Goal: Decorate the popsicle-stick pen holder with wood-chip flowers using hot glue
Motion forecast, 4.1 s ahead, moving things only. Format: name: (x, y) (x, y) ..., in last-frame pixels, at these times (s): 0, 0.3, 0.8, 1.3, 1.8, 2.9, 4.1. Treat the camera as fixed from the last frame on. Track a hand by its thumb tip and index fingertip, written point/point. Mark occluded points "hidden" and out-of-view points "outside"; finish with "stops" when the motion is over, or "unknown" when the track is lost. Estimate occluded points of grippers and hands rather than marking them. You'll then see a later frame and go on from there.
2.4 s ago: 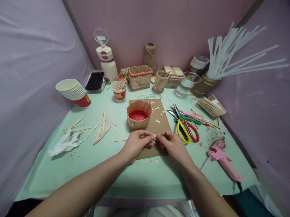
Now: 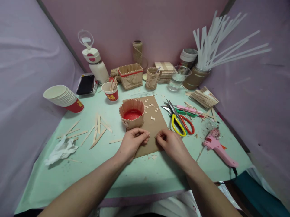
pink hot glue gun: (218, 149) (218, 149) (217, 148) (245, 146) (183, 154) (180, 152) (223, 146)
right hand: (158, 136)/(158, 141) (172, 136)/(170, 136) (211, 149)/(219, 146) (235, 150)/(220, 140) (181, 161)/(170, 162) (179, 160)/(169, 162) (217, 151)/(220, 145)

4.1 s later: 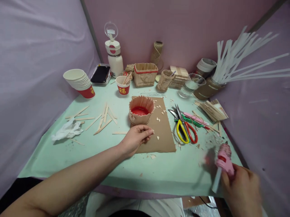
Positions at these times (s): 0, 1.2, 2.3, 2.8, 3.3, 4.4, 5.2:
pink hot glue gun: (225, 162) (219, 165) stops
small wood-chip petal piece: (158, 137) (156, 134) (155, 134) (155, 133) (154, 133) hidden hidden
left hand: (155, 130)/(152, 133) (155, 131)/(153, 135) (155, 132)/(154, 134) (155, 131)/(153, 134) (154, 132)/(153, 134) (156, 136)/(152, 134) (156, 135)/(151, 135)
right hand: (217, 165)/(221, 159) (157, 132)/(157, 134) (155, 132)/(157, 134) (155, 132)/(156, 133) (155, 132)/(156, 133) (155, 137)/(155, 136) (153, 135)/(154, 136)

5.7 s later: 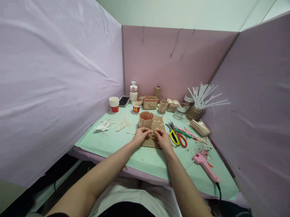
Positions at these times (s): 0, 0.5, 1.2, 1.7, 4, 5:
left hand: (153, 130)/(151, 132) (142, 129)/(141, 130) (145, 125)/(145, 126) (143, 124)/(144, 125) stops
right hand: (154, 131)/(154, 132) (154, 128)/(154, 121) (150, 128)/(152, 120) (151, 128)/(152, 121) (151, 128)/(153, 121) (207, 167)/(212, 164)

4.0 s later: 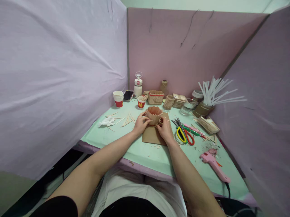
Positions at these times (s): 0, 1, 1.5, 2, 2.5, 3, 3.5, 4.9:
pink hot glue gun: (213, 163) (213, 163) (213, 163) (213, 163) (211, 161) (223, 164) hidden (208, 161)
right hand: (157, 124)/(159, 117) (218, 167)/(222, 163) (218, 170)/(227, 169) unknown

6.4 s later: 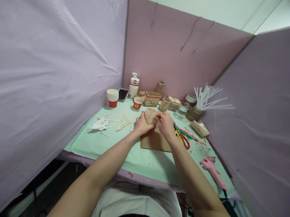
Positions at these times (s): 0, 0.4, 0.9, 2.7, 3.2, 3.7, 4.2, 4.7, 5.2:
right hand: (157, 116)/(155, 119) (156, 117)/(155, 118) (156, 118)/(155, 119) (159, 127)/(158, 127) (158, 127)/(157, 128) (154, 125)/(153, 127) stops

